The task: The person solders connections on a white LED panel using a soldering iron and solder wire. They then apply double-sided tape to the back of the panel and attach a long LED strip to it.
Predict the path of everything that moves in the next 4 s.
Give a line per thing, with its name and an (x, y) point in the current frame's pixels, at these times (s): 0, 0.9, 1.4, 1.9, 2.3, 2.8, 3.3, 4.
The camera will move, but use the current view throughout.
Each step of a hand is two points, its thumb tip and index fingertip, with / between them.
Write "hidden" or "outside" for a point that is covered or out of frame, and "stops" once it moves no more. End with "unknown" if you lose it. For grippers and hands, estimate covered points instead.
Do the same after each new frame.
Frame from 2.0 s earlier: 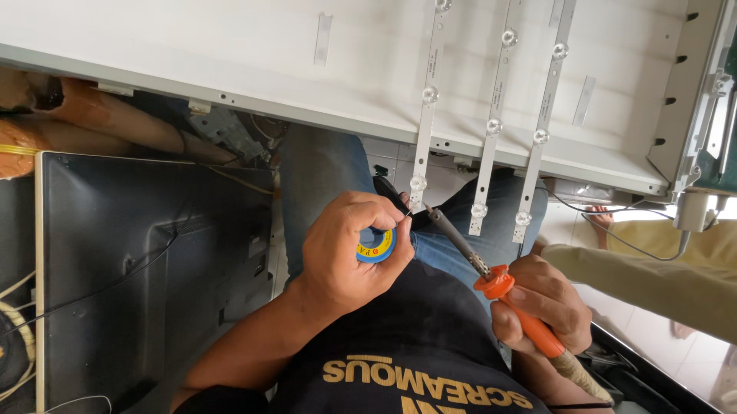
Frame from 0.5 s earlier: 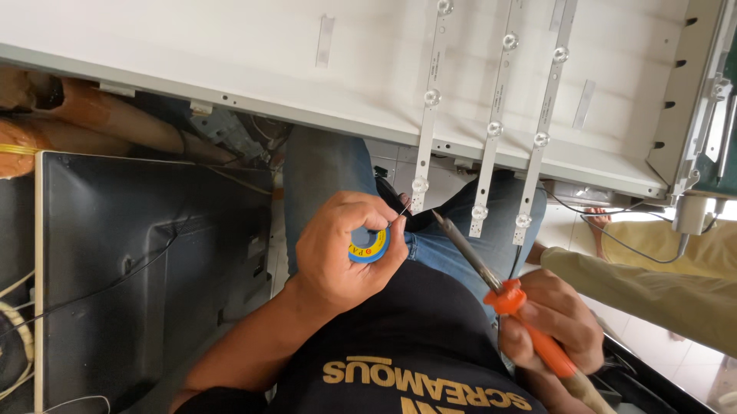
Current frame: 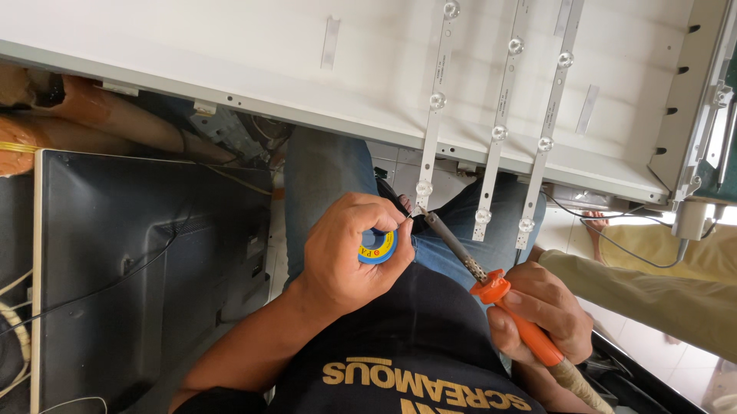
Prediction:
orange-handled soldering iron: (493, 287) (504, 304) (505, 297) (495, 286) (511, 296) (508, 289) (499, 285) (525, 306)
blue solder wire spool: (377, 244) (353, 240) (374, 242) (376, 242) (370, 241) (381, 245) (388, 241) (376, 242)
left hand: (411, 229)/(391, 231) (393, 223)/(367, 226) (409, 227)/(388, 230) (410, 227)/(390, 229) (405, 226)/(381, 231) (414, 229)/(396, 231) (419, 225)/(398, 229) (412, 227)/(384, 230)
right hand: (502, 316)/(512, 306) (506, 325)/(515, 314) (517, 326)/(524, 310) (505, 314)/(514, 303) (522, 326)/(528, 306) (520, 316)/(529, 303) (511, 313)/(518, 299) (540, 336)/(543, 321)

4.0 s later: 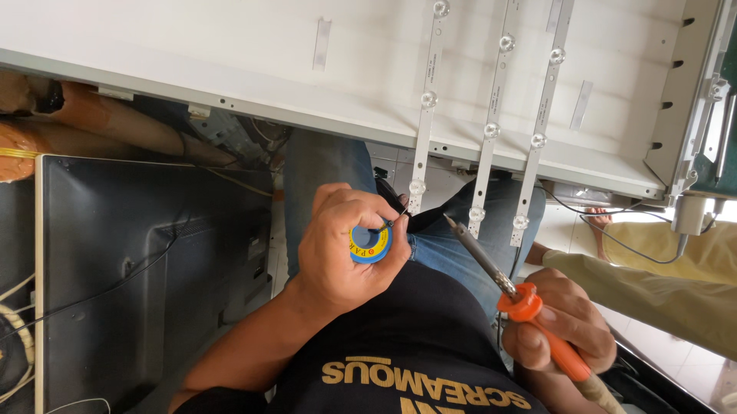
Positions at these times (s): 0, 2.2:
orange-handled soldering iron: (521, 304) outside
left hand: (406, 226)/(377, 229) (188, 192)/(149, 188)
right hand: (536, 334)/(539, 318) outside

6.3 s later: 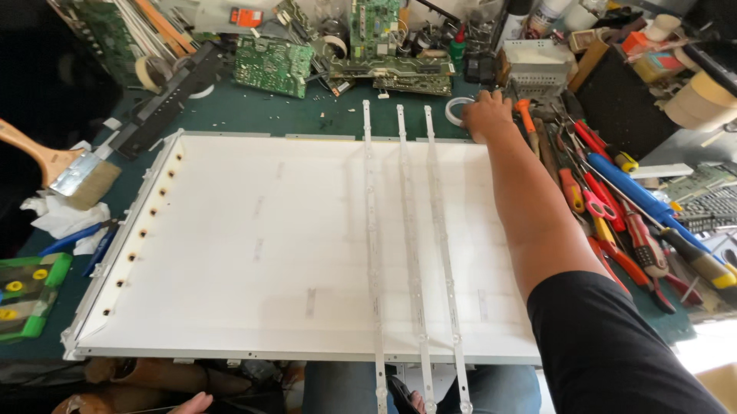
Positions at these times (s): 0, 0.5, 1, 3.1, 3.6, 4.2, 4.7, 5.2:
white double-sided tape roll: (462, 112) (520, 137) (603, 173) hidden (564, 250) (498, 278) (598, 354) (628, 388)
white backlight panel tray: (320, 239) (320, 239) (320, 239) (327, 182) (337, 181) stops
long white LED strip: (373, 239) (373, 239) (373, 239) (373, 239) (373, 239) (373, 239) (376, 185) (393, 216)
long white LED strip: (444, 241) (444, 241) (444, 241) (444, 241) (444, 241) (446, 195) (525, 227) (558, 228)
right hand: (461, 125)/(464, 117) (585, 144)/(576, 140) (549, 190)/(577, 191) unknown

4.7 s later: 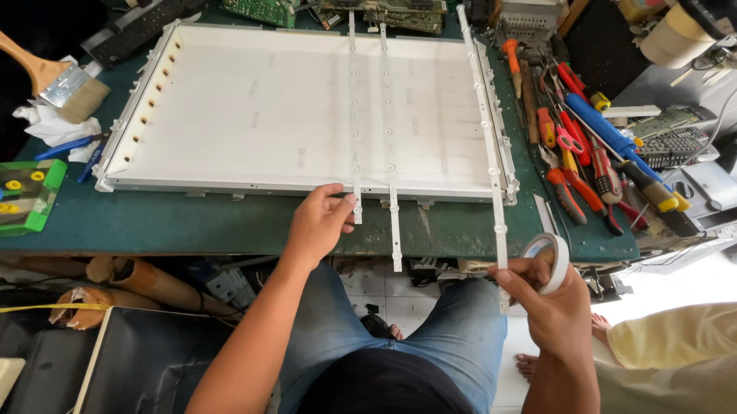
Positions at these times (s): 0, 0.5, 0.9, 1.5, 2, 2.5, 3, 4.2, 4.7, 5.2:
white double-sided tape roll: (545, 263) (569, 295) (575, 303) (622, 296) (651, 339) (638, 337) (542, 228) (455, 317) (401, 302) (404, 322)
long white LED strip: (355, 113) (372, 143) (370, 136) (321, 124) (325, 86) (342, 84) hidden hidden hidden hidden
long white LED strip: (389, 138) (389, 138) (393, 129) (332, 115) (331, 79) (340, 75) hidden hidden hidden hidden
long white LED strip: (489, 149) (516, 154) (531, 152) (610, 201) (670, 119) (598, 161) (357, 204) (354, 243) stops
left hand: (353, 203)/(345, 192) (376, 251)/(367, 237) (391, 216)/(398, 216) (414, 206)/(408, 185) (424, 83)/(409, 87) (427, 77)/(420, 78) (297, 179)/(297, 166) (376, 307)/(385, 287) (393, 313)/(394, 300) (397, 326)/(401, 313)
right hand: (501, 277)/(543, 289) (531, 317)/(571, 326) (534, 331)/(580, 338) (578, 324)/(571, 312) (610, 374)/(611, 366) (575, 356)/(635, 370) (499, 237)/(512, 246) (450, 348)/(474, 352) (422, 327)/(433, 298) (419, 335)/(427, 315)

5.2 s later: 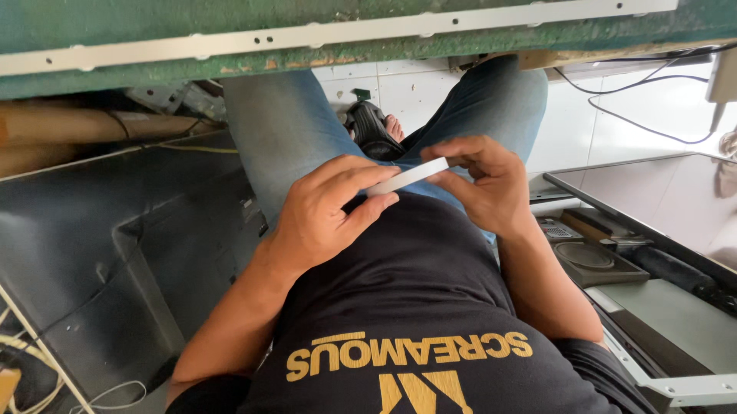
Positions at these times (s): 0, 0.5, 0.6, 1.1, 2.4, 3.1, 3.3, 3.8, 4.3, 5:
white double-sided tape roll: (407, 177) (401, 190) (402, 197) (400, 219) (406, 232) (403, 207) (386, 183) (383, 178) (374, 214) (375, 219)
left hand: (396, 198)/(402, 175) (393, 206)/(399, 192) (400, 208)/(406, 192) (395, 236)/(393, 212) (400, 253)/(397, 239) (392, 233)/(387, 208) (394, 222)/(376, 189) (385, 197)/(348, 168) (382, 199)/(391, 182) (394, 205)/(398, 175)
right hand: (428, 185)/(443, 154) (417, 204)/(424, 169) (419, 205)/(423, 178) (417, 242)/(419, 205) (434, 248)/(432, 235) (434, 214)/(427, 194) (416, 191)/(422, 147) (405, 205)/(413, 186) (430, 232)/(434, 200) (407, 236)/(383, 214)

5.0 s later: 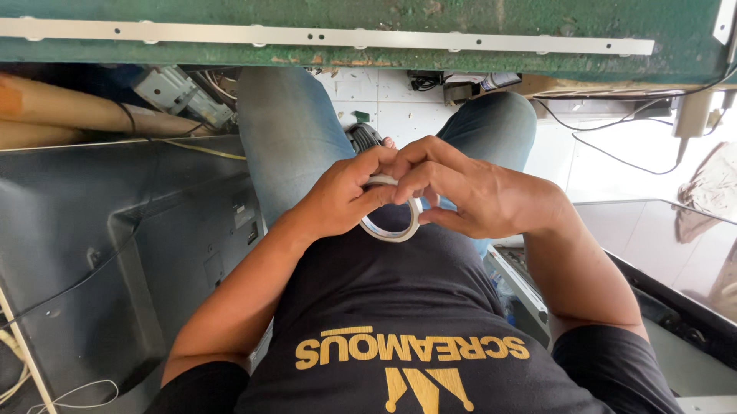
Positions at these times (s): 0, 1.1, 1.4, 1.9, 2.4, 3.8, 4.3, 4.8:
white double-sided tape roll: (388, 209) (392, 210) (392, 209) (388, 203) (421, 160) (423, 176) (385, 195) (333, 180)
left hand: (404, 200)/(409, 173) (404, 203)/(408, 166) (405, 202)/(409, 166) (398, 198)/(401, 160) (394, 165)/(393, 153) (390, 192)/(381, 195) (315, 202)/(307, 197) outside
right hand: (418, 225)/(400, 201) (423, 228)/(401, 200) (424, 227)/(404, 202) (422, 221)/(414, 174) (413, 202)/(419, 179) (413, 209)/(414, 169) (380, 212)/(379, 200) (345, 173)/(348, 182)

